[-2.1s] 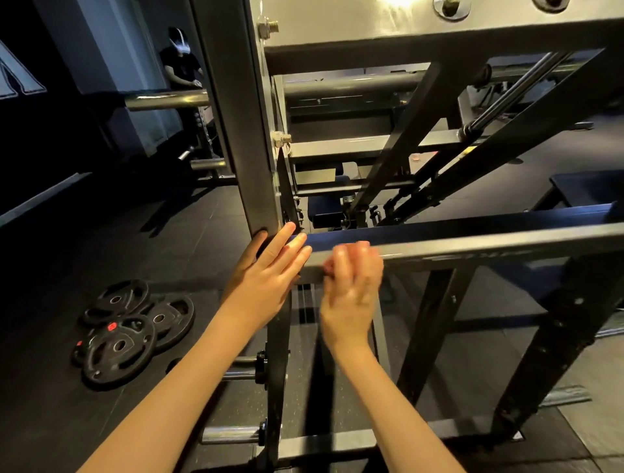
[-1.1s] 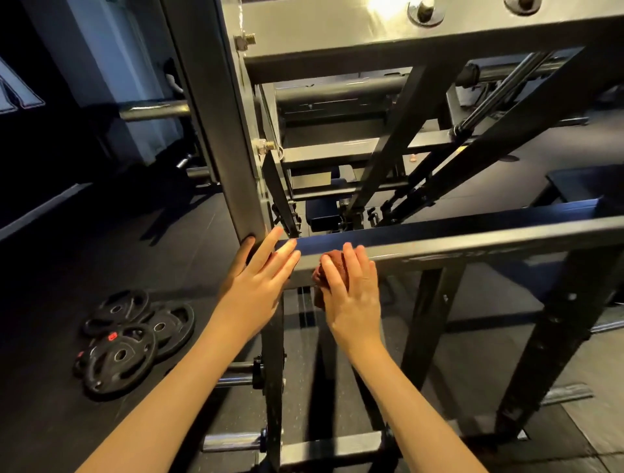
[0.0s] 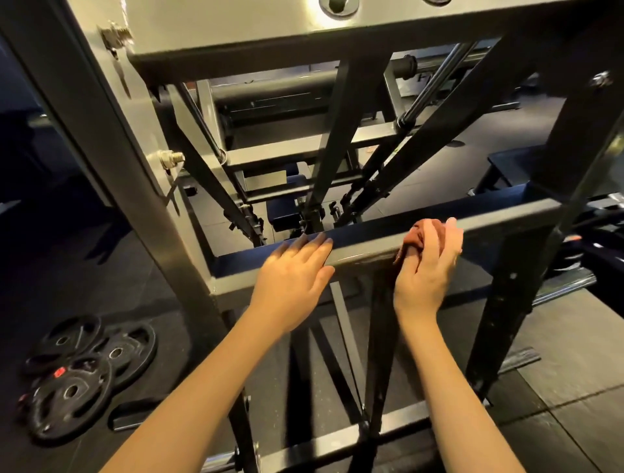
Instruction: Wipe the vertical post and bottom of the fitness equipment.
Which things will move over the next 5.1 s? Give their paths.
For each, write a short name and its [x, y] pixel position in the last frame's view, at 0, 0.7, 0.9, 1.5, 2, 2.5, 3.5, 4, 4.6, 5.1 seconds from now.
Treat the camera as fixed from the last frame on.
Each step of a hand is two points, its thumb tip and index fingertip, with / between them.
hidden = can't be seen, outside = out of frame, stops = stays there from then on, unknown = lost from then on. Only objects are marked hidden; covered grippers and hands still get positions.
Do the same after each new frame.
reddish-brown cleaning cloth: [421, 237] [350, 251] [401, 241] [370, 256] [387, 255] [391, 256] [430, 244] [448, 239] [517, 224] [508, 229]
left hand: [330, 261]/[330, 233] [330, 260]/[328, 241] [330, 260]/[327, 238] [333, 264]/[326, 240] [333, 264]/[325, 243] [333, 264]/[325, 243] [333, 265]/[326, 248] [382, 243]/[378, 233] [444, 226]/[449, 209] [443, 228]/[446, 212]
right hand: [410, 246]/[422, 220] [336, 263]/[344, 237] [399, 242]/[414, 218] [365, 262]/[393, 232] [377, 260]/[419, 230] [382, 258]/[428, 232] [426, 245]/[473, 221] [445, 239]/[496, 214] [534, 219]/[571, 212] [520, 225]/[558, 219]

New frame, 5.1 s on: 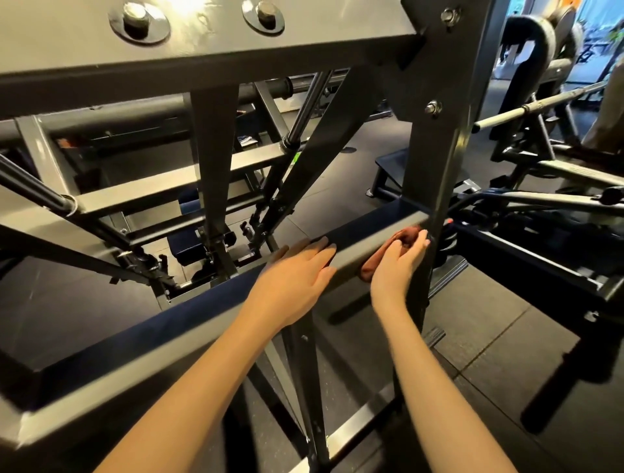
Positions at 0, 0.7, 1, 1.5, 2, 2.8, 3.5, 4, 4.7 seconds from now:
reddish-brown cleaning cloth: [392, 247] [382, 255] [364, 267] [449, 234] [446, 189] [466, 147] [469, 125] [464, 156] [486, 97]
left hand: [331, 263]/[334, 242] [332, 259]/[335, 237] [331, 259]/[336, 237] [405, 232]/[403, 201] [422, 224]/[424, 201] [456, 130]/[439, 98] [448, 130]/[443, 93] [449, 129]/[441, 95] [454, 129]/[440, 96]
right hand: [400, 242]/[428, 231] [389, 247]/[419, 230] [370, 260]/[405, 239] [457, 221]/[476, 207] [440, 190]/[461, 164] [455, 160]/[468, 132] [463, 132]/[467, 112] [456, 153]/[456, 135] [482, 86]/[481, 75]

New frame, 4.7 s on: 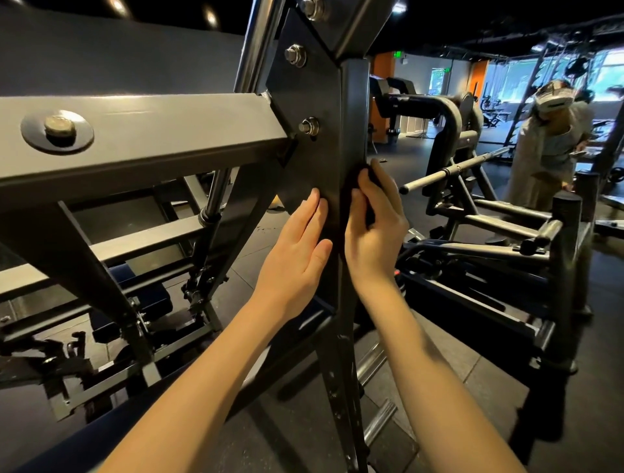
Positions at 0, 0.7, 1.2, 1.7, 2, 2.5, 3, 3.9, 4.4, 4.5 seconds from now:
reddish-brown cleaning cloth: [365, 200] [351, 284] [352, 322] [350, 343] [343, 364] [346, 368] [346, 351] [345, 349] [346, 381] [345, 382]
left hand: [330, 236]/[321, 196] [330, 237]/[321, 197] [334, 247]/[323, 205] [331, 311]/[334, 279] [335, 313]/[334, 278] [332, 324]/[330, 285] [321, 332]/[331, 294] stops
right hand: [357, 190]/[358, 177] [342, 286]/[345, 263] [347, 314]/[352, 294] [347, 332]/[353, 312] [343, 352]/[351, 331] [353, 352]/[357, 337] [344, 345]/[348, 329] [337, 346]/[342, 330] [348, 366]/[354, 351] [347, 367]/[353, 353]

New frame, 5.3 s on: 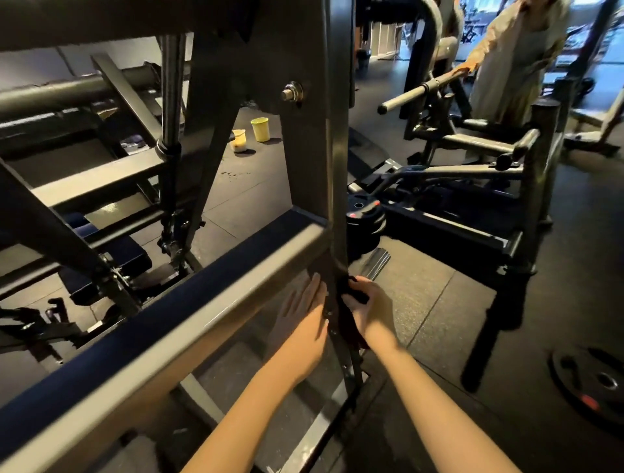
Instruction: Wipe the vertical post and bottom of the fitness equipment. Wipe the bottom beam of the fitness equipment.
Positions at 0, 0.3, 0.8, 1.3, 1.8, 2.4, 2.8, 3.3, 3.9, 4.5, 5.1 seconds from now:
reddish-brown cleaning cloth: [353, 304] [346, 303] [353, 383] [342, 427] [328, 445] [318, 424] [318, 419] [314, 435] [316, 426] [316, 425] [315, 432]
left hand: [326, 310]/[322, 286] [330, 310]/[326, 279] [330, 373]/[331, 357] [323, 433]/[325, 428] [305, 460]/[301, 439] [308, 456]/[300, 436] [310, 459]/[300, 437] [313, 455]/[301, 438] [310, 457]/[301, 437] [311, 457]/[300, 441] [315, 440]/[307, 426]
right hand: [342, 294]/[347, 282] [337, 297]/[345, 281] [348, 378]/[353, 358] [338, 423]/[339, 407] [322, 444]/[322, 432] [317, 425]/[316, 419] [320, 421]/[316, 406] [317, 439]/[312, 422] [320, 429]/[313, 413] [316, 428]/[311, 414] [317, 440]/[308, 414]

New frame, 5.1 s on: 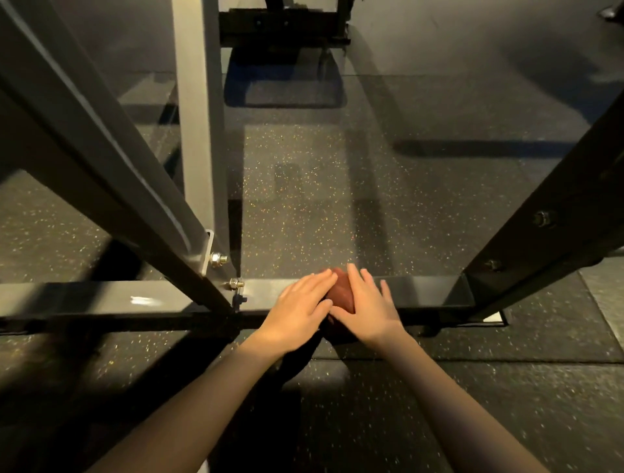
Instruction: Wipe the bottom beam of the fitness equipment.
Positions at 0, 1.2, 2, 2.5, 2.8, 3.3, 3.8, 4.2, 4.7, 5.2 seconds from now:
reddish-brown cleaning cloth: [339, 291] [309, 287] [330, 286] [340, 288] [339, 291] [340, 298] [512, 221] [602, 125] outside outside
left hand: [330, 298]/[334, 268] [304, 296]/[304, 269] [326, 300]/[324, 265] [334, 301]/[335, 268] [335, 307]/[335, 274] [324, 317]/[335, 289] [512, 184]/[522, 170] outside/[622, 119] outside outside
right hand: [332, 302]/[351, 260] [352, 319]/[358, 271] [354, 320]/[357, 272] [354, 310]/[359, 273] [354, 310]/[359, 274] [363, 304]/[364, 271] outside outside outside outside

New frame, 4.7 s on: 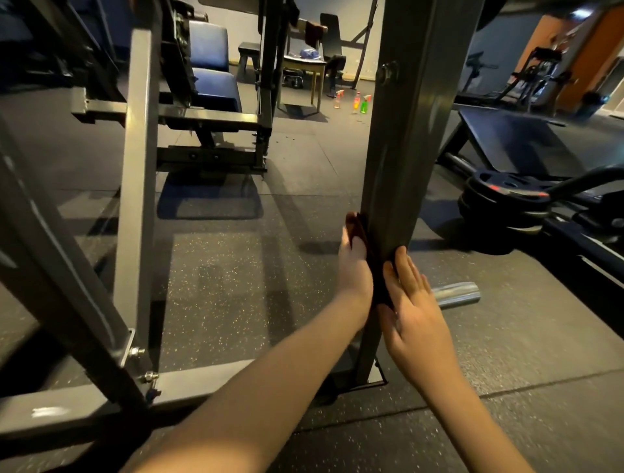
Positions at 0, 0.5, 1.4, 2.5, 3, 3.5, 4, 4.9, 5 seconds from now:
reddish-brown cleaning cloth: [359, 239] [369, 254] [374, 210] [366, 226] [369, 201] [375, 188] [363, 201] [382, 163] [368, 183]
left hand: [359, 239]/[364, 229] [366, 252]/[359, 229] [376, 215]/[359, 188] [369, 227]/[354, 207] [373, 206]/[357, 181] [377, 198]/[362, 169] [373, 205]/[362, 179] [382, 174]/[370, 137] [373, 190]/[367, 155]
right hand: [381, 302]/[387, 260] [383, 299]/[386, 264] [392, 282]/[399, 238] [388, 291]/[391, 237] [394, 285]/[394, 244] [409, 223]/[415, 196] [410, 223]/[413, 195] [409, 229]/[410, 196] [411, 230]/[412, 196]

